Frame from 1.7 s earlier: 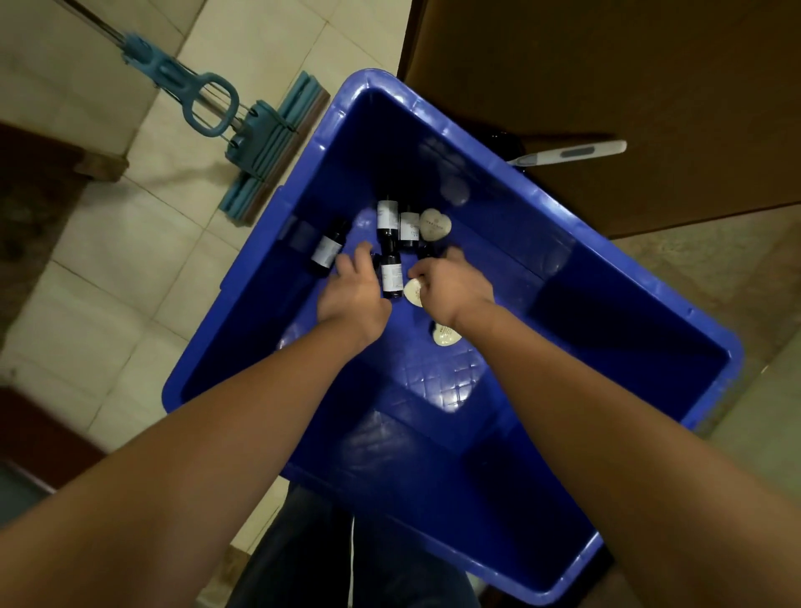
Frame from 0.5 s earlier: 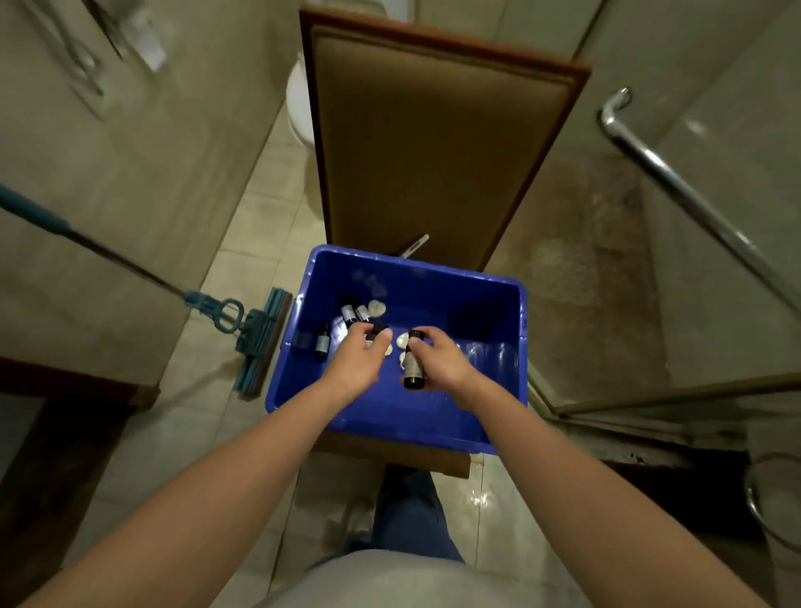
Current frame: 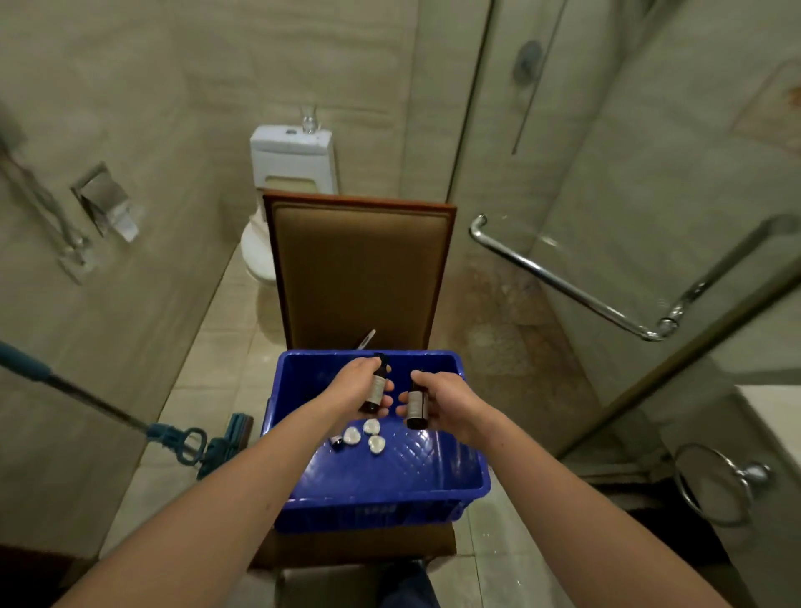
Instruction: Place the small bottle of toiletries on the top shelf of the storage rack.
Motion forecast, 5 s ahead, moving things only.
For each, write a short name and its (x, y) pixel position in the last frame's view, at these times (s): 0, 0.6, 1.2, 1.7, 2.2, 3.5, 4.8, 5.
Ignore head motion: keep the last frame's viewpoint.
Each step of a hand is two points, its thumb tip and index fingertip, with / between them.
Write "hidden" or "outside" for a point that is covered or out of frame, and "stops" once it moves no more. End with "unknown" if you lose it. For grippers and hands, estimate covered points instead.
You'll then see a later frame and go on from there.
small dark toiletry bottle: (374, 390) (453, 378) (595, 467) outside outside hidden hidden hidden
small dark toiletry bottle: (417, 404) (521, 395) (665, 516) outside outside hidden hidden hidden
left hand: (376, 358)/(388, 369) (477, 352)/(473, 366) (639, 443)/(631, 447) outside outside unknown
right hand: (412, 375)/(406, 384) (514, 353)/(499, 374) (667, 472)/(661, 481) outside outside unknown

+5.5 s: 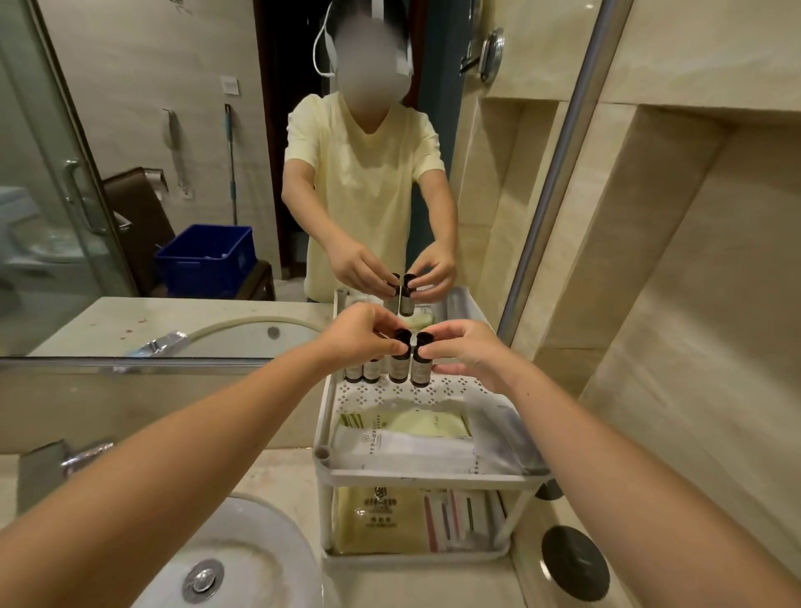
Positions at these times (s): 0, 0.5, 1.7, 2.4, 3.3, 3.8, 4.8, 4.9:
small dark toiletry bottle: (422, 360) (409, 360) (404, 362) (404, 362) hidden hidden hidden hidden
left hand: (406, 349)/(411, 335) (397, 350)/(400, 332) (352, 349)/(349, 333) outside unknown
right hand: (419, 357)/(419, 339) (407, 357)/(407, 338) (404, 318)/(405, 307) (56, 559)/(43, 475) unknown

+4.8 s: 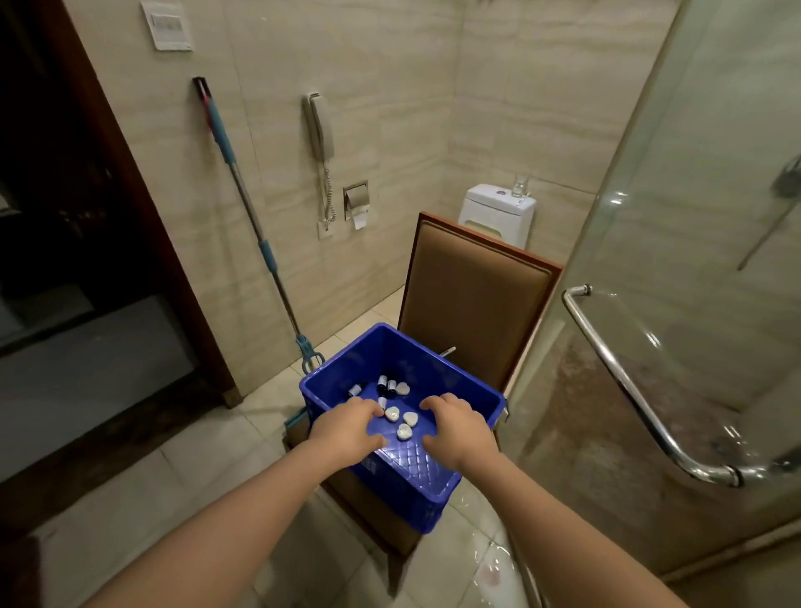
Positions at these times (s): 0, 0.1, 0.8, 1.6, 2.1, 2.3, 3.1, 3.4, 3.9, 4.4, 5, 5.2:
small dark toiletry bottle: (355, 390) (355, 390) (355, 390) (355, 390) (364, 397) (368, 399) (370, 407) (371, 400) (371, 377) (376, 350) (431, 353) (465, 378)
small dark toiletry bottle: (382, 404) (382, 404) (382, 404) (382, 404) (379, 403) (381, 405) (389, 413) (391, 406) (393, 391) (392, 370) (435, 389) (474, 427)
left hand: (387, 434)/(382, 406) (378, 417)/(376, 392) (349, 374)/(353, 358) (364, 393)/(361, 378) (361, 401)/(362, 377) (364, 402)/(364, 389) (374, 404)/(369, 403) (377, 396)/(370, 394) (382, 365)/(376, 372) (391, 328)/(393, 343) (448, 341)/(453, 349) (482, 369)/(497, 377)
right hand: (426, 430)/(422, 402) (416, 414)/(414, 384) (383, 384)/(388, 370) (385, 392)/(385, 383) (378, 399)/(379, 393) (381, 402)/(381, 401) (387, 400)/(392, 400) (390, 391)/(386, 396) (390, 369)/(389, 379) (392, 345)/(392, 351) (431, 356)/(447, 358) (470, 392)/(489, 391)

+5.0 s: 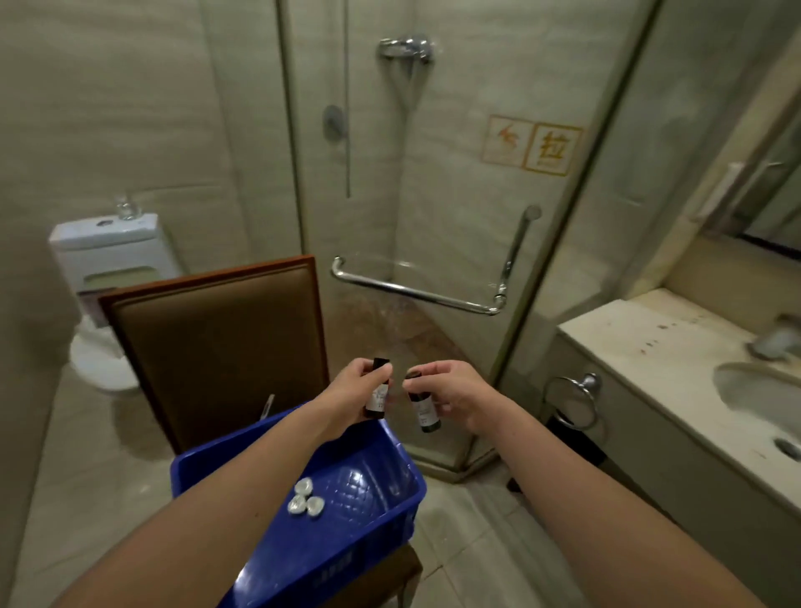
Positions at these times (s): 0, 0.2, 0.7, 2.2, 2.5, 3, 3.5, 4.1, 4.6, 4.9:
small dark toiletry bottle: (377, 391) (440, 371) (641, 350) outside outside outside outside outside outside outside
small dark toiletry bottle: (423, 405) (494, 386) (724, 371) outside outside outside outside outside outside outside
left hand: (390, 365)/(388, 369) (456, 350)/(451, 348) (656, 339)/(659, 331) outside outside outside outside outside outside outside
right hand: (400, 387)/(404, 377) (470, 370)/(474, 357) (676, 359)/(677, 337) outside outside outside outside outside outside outside

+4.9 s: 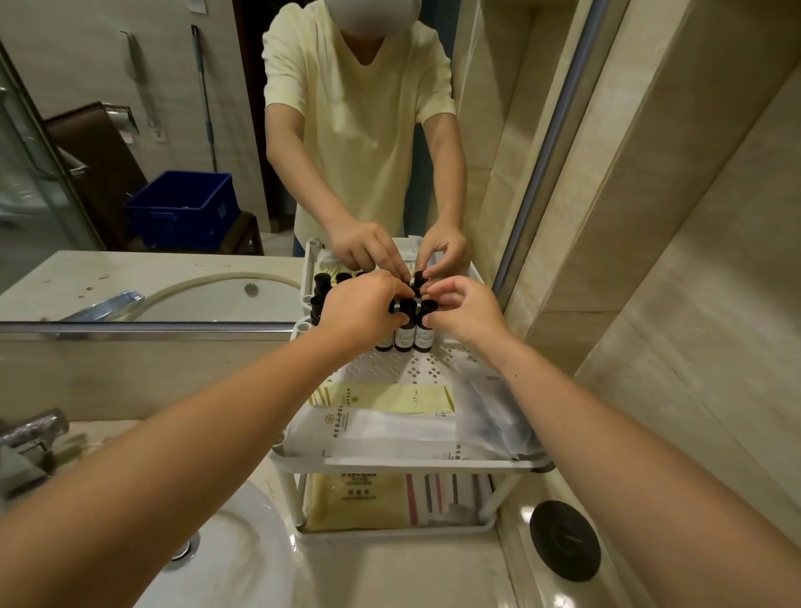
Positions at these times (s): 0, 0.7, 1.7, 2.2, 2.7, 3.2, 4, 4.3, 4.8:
small dark toiletry bottle: (425, 327) hidden outside hidden hidden hidden hidden hidden hidden
left hand: (407, 309)/(416, 287) (338, 343)/(340, 302) outside unknown
right hand: (423, 325)/(428, 294) (393, 357)/(382, 310) outside unknown

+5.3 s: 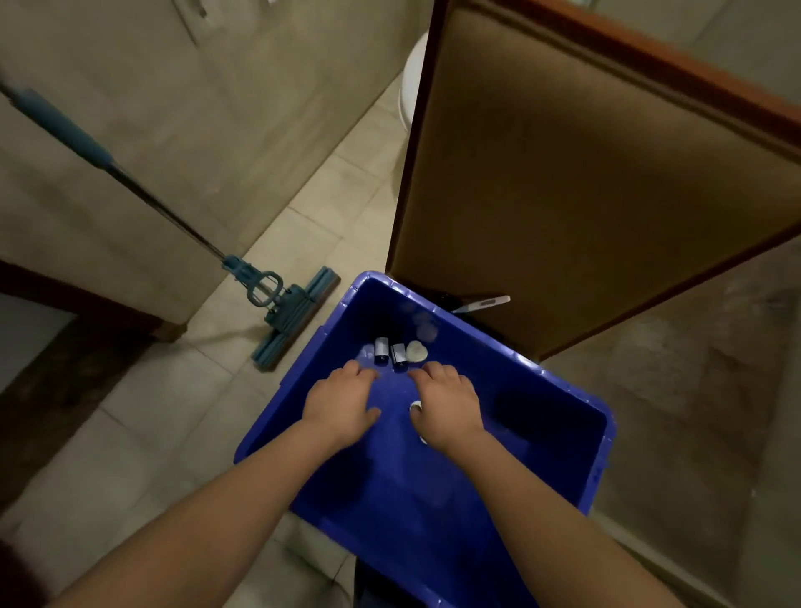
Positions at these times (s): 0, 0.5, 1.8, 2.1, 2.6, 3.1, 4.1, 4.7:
small dark toiletry bottle: (382, 350) (381, 348) (387, 408) (387, 422) (379, 463) outside hidden hidden
small dark toiletry bottle: (399, 355) (396, 351) (415, 393) (416, 425) (460, 513) outside hidden hidden
left hand: (381, 402)/(377, 363) (379, 362)/(375, 332) (379, 406)/(390, 395) (394, 408)/(394, 422) (398, 444)/(403, 442) outside unknown
right hand: (417, 400)/(411, 365) (400, 359)/(393, 342) (415, 389)/(417, 376) (423, 410)/(417, 422) (475, 476)/(440, 484) outside unknown

